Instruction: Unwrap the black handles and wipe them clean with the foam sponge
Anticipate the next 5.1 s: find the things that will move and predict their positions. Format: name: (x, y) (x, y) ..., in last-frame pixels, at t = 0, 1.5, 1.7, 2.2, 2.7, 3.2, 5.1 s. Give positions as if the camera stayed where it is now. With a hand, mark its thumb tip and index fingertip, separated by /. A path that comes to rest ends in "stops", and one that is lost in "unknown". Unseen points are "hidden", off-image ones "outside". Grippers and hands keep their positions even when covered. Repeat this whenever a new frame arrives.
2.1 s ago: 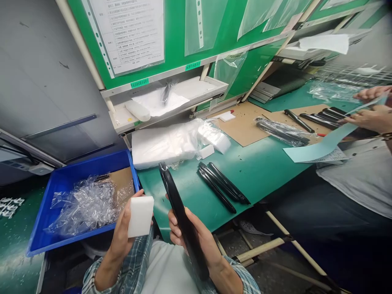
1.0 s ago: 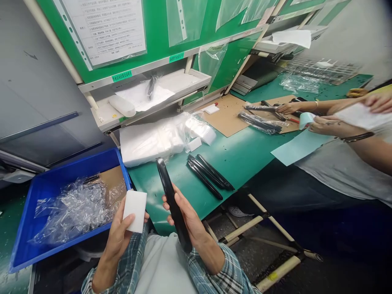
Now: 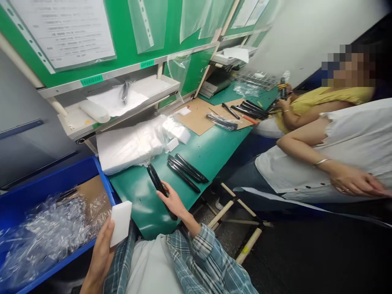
white foam sponge: (121, 223) (104, 222) (101, 222) (92, 223) (80, 224) (109, 263) hidden
glossy black handle: (162, 191) (180, 181) stops
glossy black handle: hidden hidden hidden hidden (73, 208) (127, 203) (170, 189)
clear plastic wrapper: hidden hidden hidden hidden (76, 207) (128, 201) (59, 219)
left hand: (113, 218)/(117, 210) (112, 206)/(109, 205) unknown

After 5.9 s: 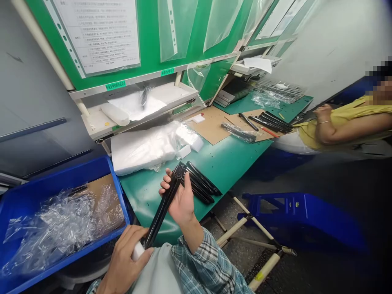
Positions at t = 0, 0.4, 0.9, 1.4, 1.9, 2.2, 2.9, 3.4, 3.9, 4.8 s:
white foam sponge: (138, 252) (144, 263) (140, 274) (140, 274) (128, 254) (139, 234) (128, 236) (117, 223) (119, 223) (152, 237)
glossy black handle: (164, 206) (166, 212) (159, 206) (156, 208) (163, 210) (156, 221) (156, 232) (152, 237) (161, 225) hidden
left hand: (150, 246)/(151, 232) (159, 257)/(157, 242) (152, 250)/(155, 247) (149, 252)/(158, 252) (134, 234)/(135, 214) (158, 234)/(135, 222) (131, 238)/(131, 211) (84, 219)/(107, 190) (119, 229)/(114, 200) (149, 237)/(159, 224)
right hand: (188, 169)/(170, 171) (181, 169)/(165, 171) (171, 174)/(156, 170) (166, 178)/(155, 172) (165, 180)/(154, 174) (151, 188)/(140, 187) (150, 195)/(134, 195) (144, 202)/(131, 218) (154, 189)/(145, 192) unknown

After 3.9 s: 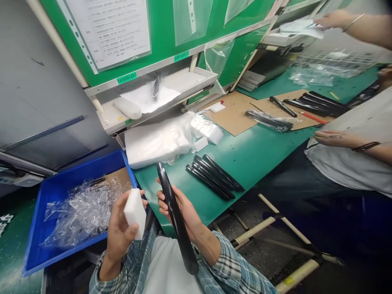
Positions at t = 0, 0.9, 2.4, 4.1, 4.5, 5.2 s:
white foam sponge: (135, 213) (168, 228) (138, 198) (158, 217) (163, 226) (166, 221)
glossy black handle: (177, 218) hidden (172, 234) (177, 234) (179, 238) (178, 234)
left hand: (135, 219)/(130, 191) (165, 229)/(175, 217) (140, 209)/(149, 197) (162, 226)/(166, 210) (165, 230)/(169, 213) (167, 222)/(170, 206)

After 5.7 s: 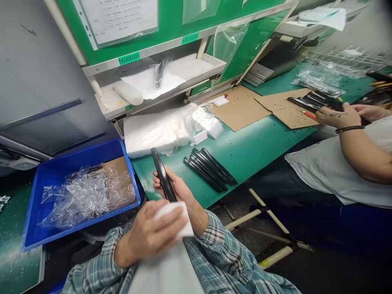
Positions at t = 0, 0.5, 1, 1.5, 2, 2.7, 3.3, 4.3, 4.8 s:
white foam sponge: (175, 220) (159, 206) (160, 209) (173, 216) (171, 217) (169, 222) (169, 223) (159, 219) (168, 215)
glossy black handle: (173, 204) (174, 178) (180, 164) (186, 162) (183, 163) (179, 167) (182, 166) (181, 168) (189, 165)
left hand: (174, 230)/(181, 213) (170, 221)/(151, 187) (168, 224)/(160, 195) (173, 217)/(180, 202) (170, 221)/(173, 201) (167, 222)/(177, 206) (167, 227)/(177, 210) (162, 223)/(157, 201) (169, 216)/(178, 203)
right hand: (161, 163)/(158, 170) (172, 152)/(170, 154) (183, 154)/(176, 152) (190, 153)/(185, 168) (186, 153)/(184, 153) (185, 158)/(179, 173) (188, 160)/(183, 173) (186, 157)/(184, 162) (195, 158)/(188, 173)

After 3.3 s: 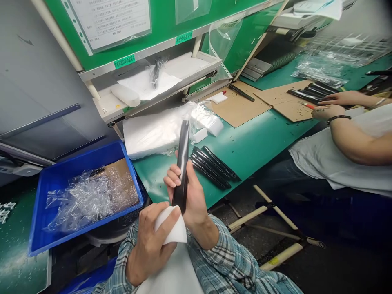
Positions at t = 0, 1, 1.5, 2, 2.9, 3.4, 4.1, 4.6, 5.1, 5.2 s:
white foam sponge: (171, 225) (161, 221) (171, 218) (172, 222) (170, 223) (167, 222) (169, 219) (163, 219) (175, 226) (174, 228)
glossy black handle: (182, 167) (181, 170) (188, 166) (190, 167) (187, 165) (177, 167) (186, 165) (183, 167) (191, 164) (188, 167)
left hand: (169, 230)/(179, 212) (165, 225)/(158, 204) (172, 218)/(179, 205) (170, 221)/(179, 208) (169, 224)/(176, 210) (167, 224)/(172, 209) (172, 220)/(175, 205) (166, 221)/(167, 204) (178, 226)/(183, 209) (177, 228)/(181, 211)
right hand: (187, 161)/(183, 174) (186, 159)/(184, 163) (194, 159)/(189, 174) (195, 159)/(189, 176) (189, 162)/(184, 178) (183, 161)/(178, 177) (192, 159)/(184, 175) (188, 159)/(184, 162) (197, 156)/(190, 166) (194, 156)/(190, 164)

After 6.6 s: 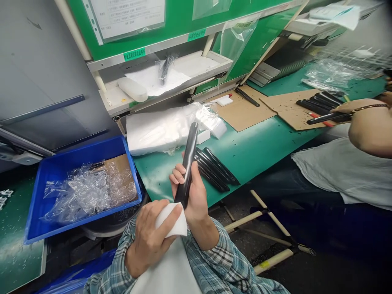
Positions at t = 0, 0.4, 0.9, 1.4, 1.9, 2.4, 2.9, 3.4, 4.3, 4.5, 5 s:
white foam sponge: (172, 220) (171, 213) (170, 225) (170, 220) (160, 221) (150, 206) (151, 208) (156, 210) (175, 227) (171, 217) (173, 215)
glossy black handle: (187, 166) (186, 164) (187, 164) (181, 167) (182, 170) (180, 169) (192, 160) (185, 166) (190, 166) (191, 165) (187, 166)
left hand: (176, 227)/(180, 202) (175, 224)/(181, 199) (172, 236)/(179, 209) (175, 227)/(172, 203) (165, 224)/(169, 206) (154, 211)/(154, 192) (144, 196)/(160, 196) (147, 200)/(163, 192) (178, 242)/(183, 209) (180, 237)/(179, 203) (174, 222)/(182, 206)
right hand: (192, 156)/(188, 169) (191, 157)/(185, 173) (191, 156)/(185, 167) (187, 157)/(183, 161) (186, 162)/(183, 158) (182, 163)/(178, 158) (194, 155)/(182, 151) (191, 155)/(183, 167) (195, 154)/(191, 167) (196, 156)/(191, 167) (191, 159)/(181, 173)

